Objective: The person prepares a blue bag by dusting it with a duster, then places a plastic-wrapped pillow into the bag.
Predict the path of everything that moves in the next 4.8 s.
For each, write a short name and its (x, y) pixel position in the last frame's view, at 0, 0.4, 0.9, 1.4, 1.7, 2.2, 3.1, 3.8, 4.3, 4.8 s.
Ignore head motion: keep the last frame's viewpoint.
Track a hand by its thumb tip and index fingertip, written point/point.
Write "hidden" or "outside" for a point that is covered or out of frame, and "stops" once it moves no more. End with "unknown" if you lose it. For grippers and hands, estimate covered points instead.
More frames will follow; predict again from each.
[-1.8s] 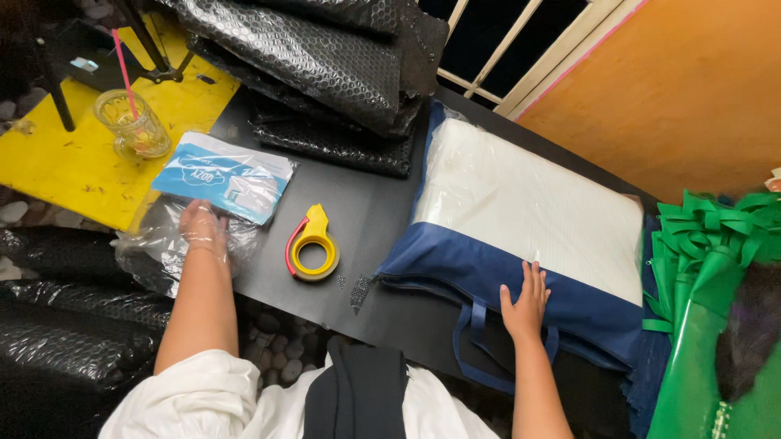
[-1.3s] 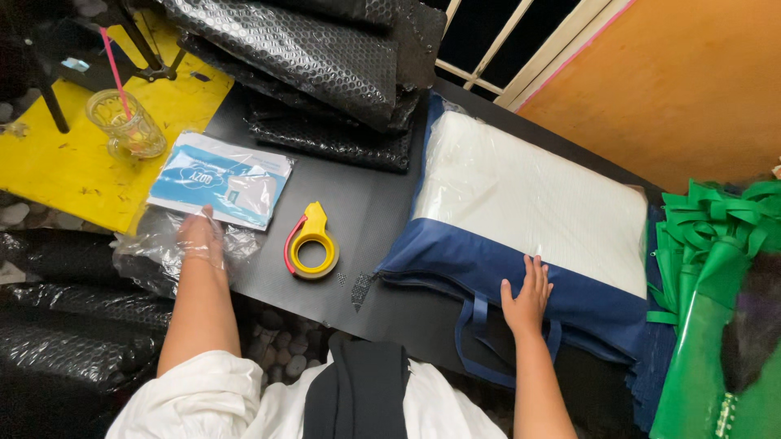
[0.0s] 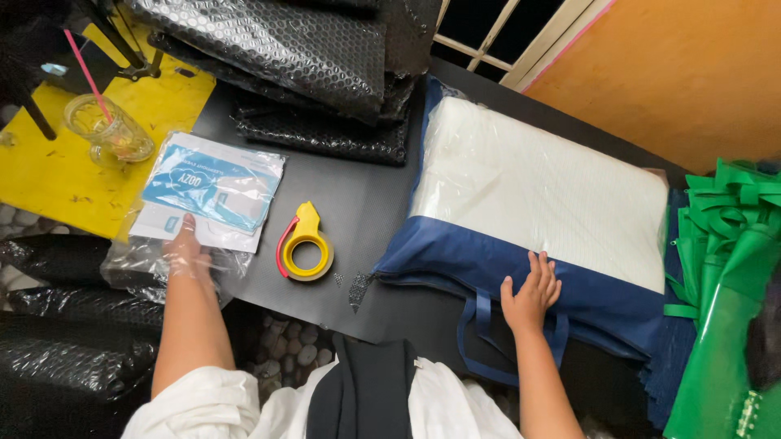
blue and white product leaflet: (212, 187) (212, 186) (212, 186) (213, 182) (213, 180) (211, 182) (214, 181) (175, 267) (274, 250) (563, 277)
left hand: (191, 216)/(172, 240) (168, 254)/(146, 261) (195, 210)/(158, 218) (198, 203)/(175, 215) (189, 210)/(172, 208) (194, 208)/(185, 211) (188, 206)/(180, 208) (152, 291)/(149, 286) (305, 297)/(282, 279) (497, 333)/(509, 311)
right hand: (509, 281)/(531, 254) (507, 281)/(529, 255) (508, 280)/(530, 253) (509, 279)/(531, 253) (509, 280)/(531, 254) (509, 279)/(530, 253) (509, 280)/(531, 253) (507, 277)/(530, 251) (497, 290)/(514, 259) (589, 317)/(589, 315)

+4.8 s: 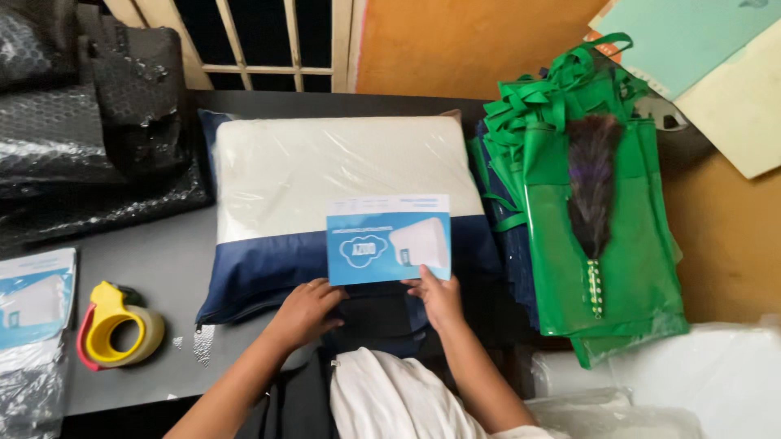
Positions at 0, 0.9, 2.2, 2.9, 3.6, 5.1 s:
blue and white product leaflet: (389, 240) (368, 316) (343, 172) (343, 179) stops
left hand: (340, 321)/(343, 295) (325, 285)/(314, 278) (318, 348)/(304, 345) (215, 306)/(220, 303) (207, 307)/(206, 302) (178, 304)/(168, 306)
right hand: (419, 266)/(425, 263) (407, 327)/(405, 325) (323, 216)/(340, 188) (255, 327)/(258, 313) (220, 319)/(231, 323) (528, 277)/(536, 285)

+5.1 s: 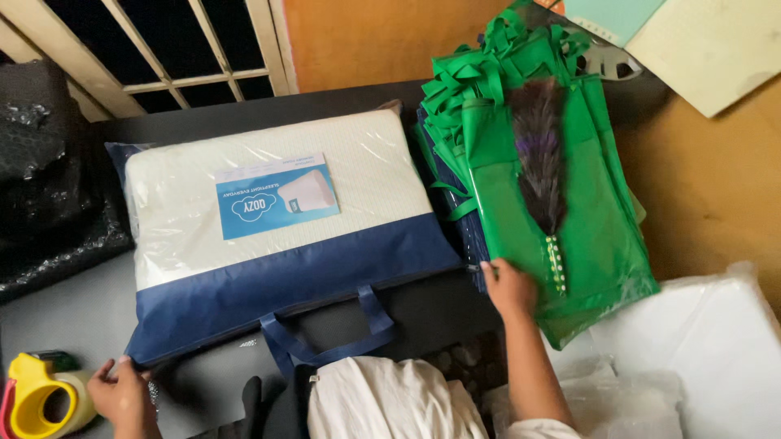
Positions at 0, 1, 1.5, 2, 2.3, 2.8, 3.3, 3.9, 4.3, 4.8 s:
dark feather duster with green handle: (541, 168) (236, 292) (212, 191) (231, 160) (207, 264) (231, 195) (346, 136) (348, 138) (286, 240) (350, 206)
left hand: (121, 356)/(113, 360) (201, 336)/(180, 362) (204, 335)/(185, 359) (205, 335)/(170, 359) (205, 336)/(175, 359) (202, 335)/(190, 362) (201, 336)/(171, 359) stops
right hand: (488, 264)/(497, 271) (358, 249)/(346, 241) (335, 208)/(327, 202) (327, 204)/(323, 194) (331, 233)/(320, 226) (362, 217)/(354, 209) (408, 195)/(406, 185) (411, 197)/(409, 189) (404, 230)/(397, 226) (466, 232)/(457, 223)

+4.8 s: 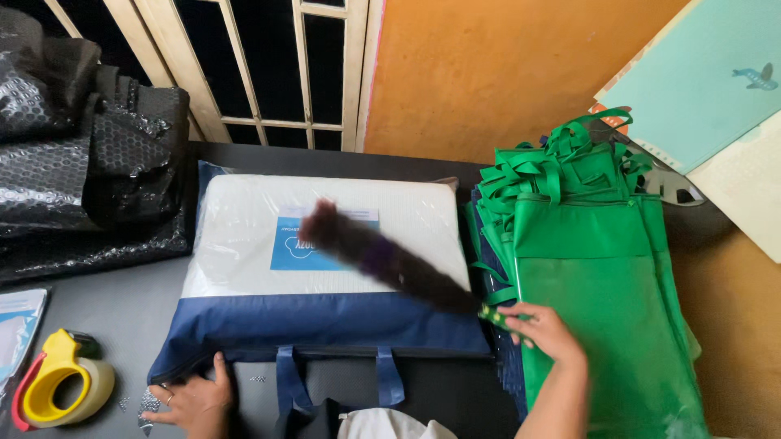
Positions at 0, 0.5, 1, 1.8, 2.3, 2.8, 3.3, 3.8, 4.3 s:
blue zippered bag with white pillow: (322, 271) (322, 271) (322, 271) (322, 271) (322, 271) (332, 268) (274, 372) (314, 290) (327, 281)
dark feather duster with green handle: (397, 266) (476, 232) (465, 235) (505, 223) (599, 258) stops
left hand: (219, 354)/(187, 371) (216, 352)/(188, 374) (214, 349)/(187, 372) (215, 351)/(189, 375) (214, 351)/(183, 370) (171, 339)/(177, 342) outside (191, 312)/(165, 287) (199, 315)/(179, 303)
right hand: (506, 322)/(498, 309) (529, 318)/(528, 308) (524, 317)/(522, 308) (547, 314)/(551, 301) (575, 348)/(598, 336) (466, 325)/(472, 321) (591, 345)/(587, 335) (445, 312)/(490, 293) (548, 331)/(577, 325)

